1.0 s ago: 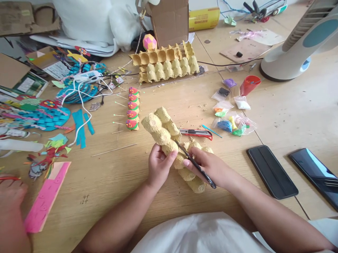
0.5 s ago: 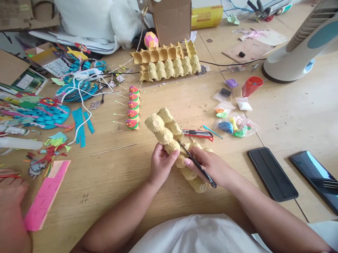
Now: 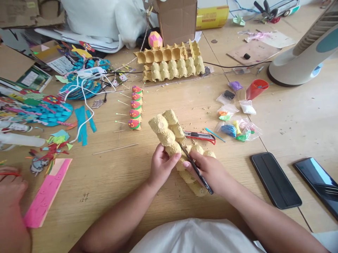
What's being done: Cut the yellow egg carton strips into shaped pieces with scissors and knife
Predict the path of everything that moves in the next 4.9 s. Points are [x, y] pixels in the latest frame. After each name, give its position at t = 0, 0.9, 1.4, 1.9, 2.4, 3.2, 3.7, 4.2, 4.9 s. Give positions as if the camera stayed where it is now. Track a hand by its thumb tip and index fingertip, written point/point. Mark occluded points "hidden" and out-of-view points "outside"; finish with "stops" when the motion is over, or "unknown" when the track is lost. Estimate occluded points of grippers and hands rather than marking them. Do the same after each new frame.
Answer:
left hand: [180, 152]/[175, 144] [179, 150]/[173, 142] [177, 152]/[172, 142] [179, 152]/[174, 142] [178, 152]/[171, 141] [177, 154]/[170, 143] [176, 156]/[167, 145] [177, 159]/[166, 147] [176, 158]/[166, 148]

